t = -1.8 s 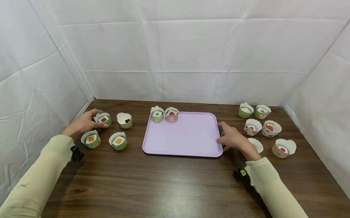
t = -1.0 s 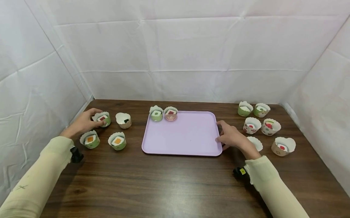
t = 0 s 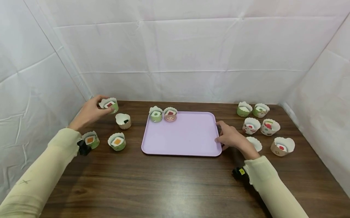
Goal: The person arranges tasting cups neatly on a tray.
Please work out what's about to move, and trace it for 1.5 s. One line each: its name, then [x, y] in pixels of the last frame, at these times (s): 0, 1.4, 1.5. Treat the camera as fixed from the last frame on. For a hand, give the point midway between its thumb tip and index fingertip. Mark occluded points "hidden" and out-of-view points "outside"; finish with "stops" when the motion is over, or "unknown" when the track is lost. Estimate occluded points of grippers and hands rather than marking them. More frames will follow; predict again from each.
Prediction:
green paper cup with red-centered sushi: [109, 105] [172, 103] [176, 104]
left hand: [116, 103] [176, 103] [179, 104]

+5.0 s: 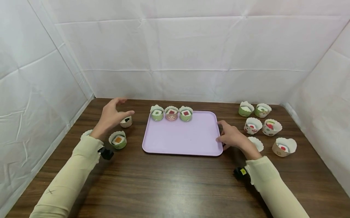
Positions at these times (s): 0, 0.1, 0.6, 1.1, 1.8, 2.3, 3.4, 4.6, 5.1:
paper cup with rice ball: [126, 121] [126, 121] [125, 119] [124, 119] [125, 117] [130, 113] [162, 101] [199, 106] [204, 108]
left hand: [134, 106] [132, 107] [131, 115] [131, 116] [130, 113] [135, 110] [167, 100] [202, 105] [207, 107]

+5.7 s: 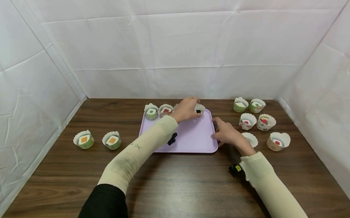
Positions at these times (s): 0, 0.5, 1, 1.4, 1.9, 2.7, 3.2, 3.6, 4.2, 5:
green paper cup with orange-centered sushi: [84, 139] [84, 139] [84, 139] [84, 139] [84, 139] [84, 139] [83, 139] [84, 139] [99, 125] [140, 120]
left hand: [202, 108] [201, 109] [199, 106] [184, 106] [152, 110] [107, 123] [98, 133] [98, 134] [112, 121] [148, 118]

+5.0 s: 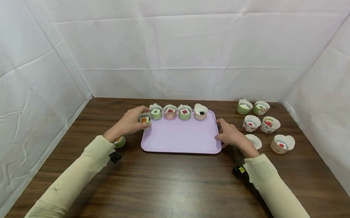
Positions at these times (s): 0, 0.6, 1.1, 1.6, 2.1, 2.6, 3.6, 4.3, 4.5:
green paper cup with orange-centered sushi: [144, 120] [154, 122] stops
green paper cup with orange-centered sushi: [119, 141] [119, 141] [119, 141] [119, 141] [119, 141] [119, 141] [116, 138] [122, 129] [127, 125]
left hand: [153, 117] [162, 121] [163, 123] [162, 122] [154, 120] [136, 126] [126, 136] [132, 126] [136, 123]

